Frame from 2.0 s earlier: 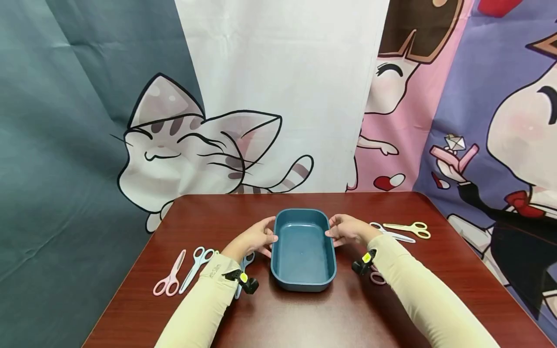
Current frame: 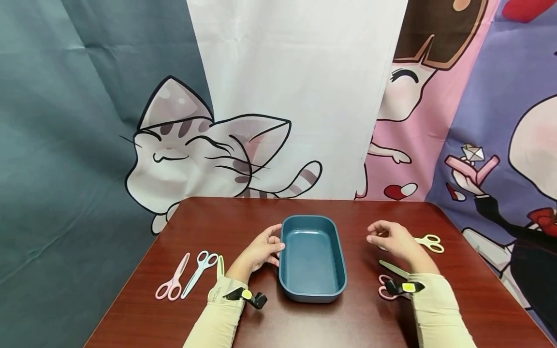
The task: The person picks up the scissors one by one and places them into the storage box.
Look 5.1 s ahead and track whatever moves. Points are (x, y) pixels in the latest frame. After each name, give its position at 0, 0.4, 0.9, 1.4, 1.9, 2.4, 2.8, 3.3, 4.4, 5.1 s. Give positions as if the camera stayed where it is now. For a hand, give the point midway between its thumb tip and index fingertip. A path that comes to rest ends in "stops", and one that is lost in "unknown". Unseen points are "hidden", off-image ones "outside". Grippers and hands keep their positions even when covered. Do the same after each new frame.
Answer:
pink scissors: (397, 291) (397, 291) (401, 292) (398, 286) (386, 258) (349, 232) (328, 226) (309, 225) (306, 239) (307, 241)
right hand: (367, 236) (385, 273) (407, 295) (405, 291) (386, 264) (350, 235) (330, 228) (310, 226) (309, 239) (308, 245)

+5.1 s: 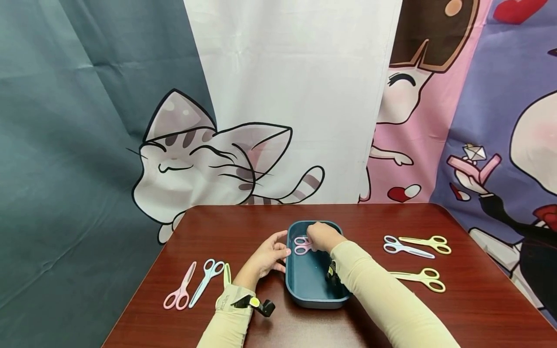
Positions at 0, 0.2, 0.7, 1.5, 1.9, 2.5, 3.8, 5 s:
yellow-green scissors: (427, 243) (427, 243) (427, 243) (427, 243) (427, 243) (423, 244) (393, 225) (326, 237)
right hand: (313, 250) (314, 251) (317, 235) (390, 225) (416, 238) (419, 244) (388, 225) (322, 236)

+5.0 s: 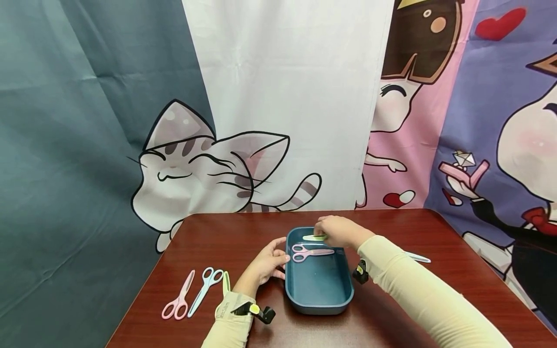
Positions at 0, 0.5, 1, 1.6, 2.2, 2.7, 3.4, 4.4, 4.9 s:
yellow-green scissors: (325, 239) (315, 246) (314, 256) (314, 265) stops
right hand: (321, 241) (308, 249) (308, 258) (313, 267) (308, 264) (308, 264) (313, 233) (374, 230) (401, 253)

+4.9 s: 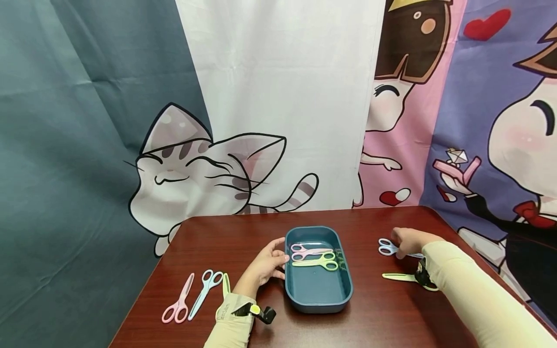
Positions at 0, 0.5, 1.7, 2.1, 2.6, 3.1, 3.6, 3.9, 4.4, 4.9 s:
light blue scissors: (399, 250) (400, 250) (364, 237) (344, 238) (322, 247) (313, 257) (312, 272) (312, 275) stops
right hand: (398, 250) (406, 253) (368, 242) (348, 244) (326, 252) (316, 261) (317, 275) stops

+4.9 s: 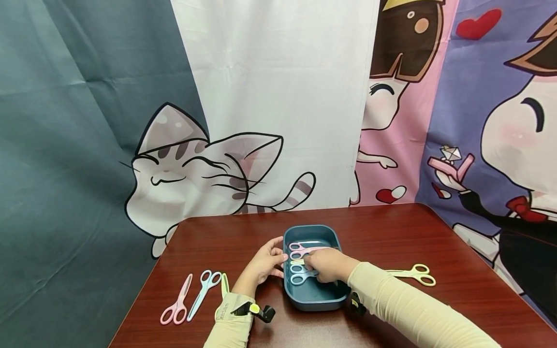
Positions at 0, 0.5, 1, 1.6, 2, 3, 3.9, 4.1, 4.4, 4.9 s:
yellow-green scissors: (409, 274) (409, 274) (409, 274) (409, 274) (409, 274) (401, 265) (353, 252) (345, 253) (329, 257) (318, 271)
right hand: (314, 276) (311, 267) (336, 233) (388, 256) (403, 276) (396, 269) (350, 257) (341, 257) (324, 262) (314, 275)

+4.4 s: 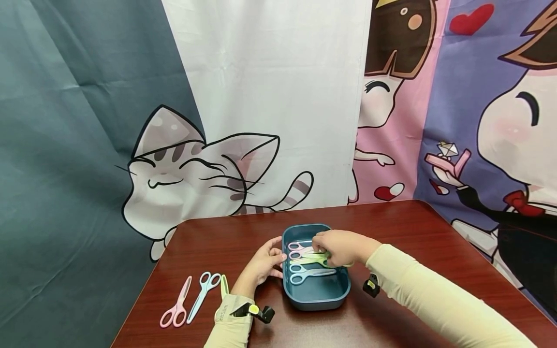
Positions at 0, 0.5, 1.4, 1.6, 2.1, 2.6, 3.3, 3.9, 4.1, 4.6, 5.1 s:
yellow-green scissors: (326, 256) (316, 270) (316, 288) stops
left hand: (283, 247) (283, 248) (283, 248) (283, 248) (284, 248) (284, 248) (284, 248) (283, 248) (283, 248) (269, 248) (253, 275)
right hand: (322, 261) (312, 275) (312, 292) (311, 291) (311, 277) (319, 265) (329, 234) (337, 249) stops

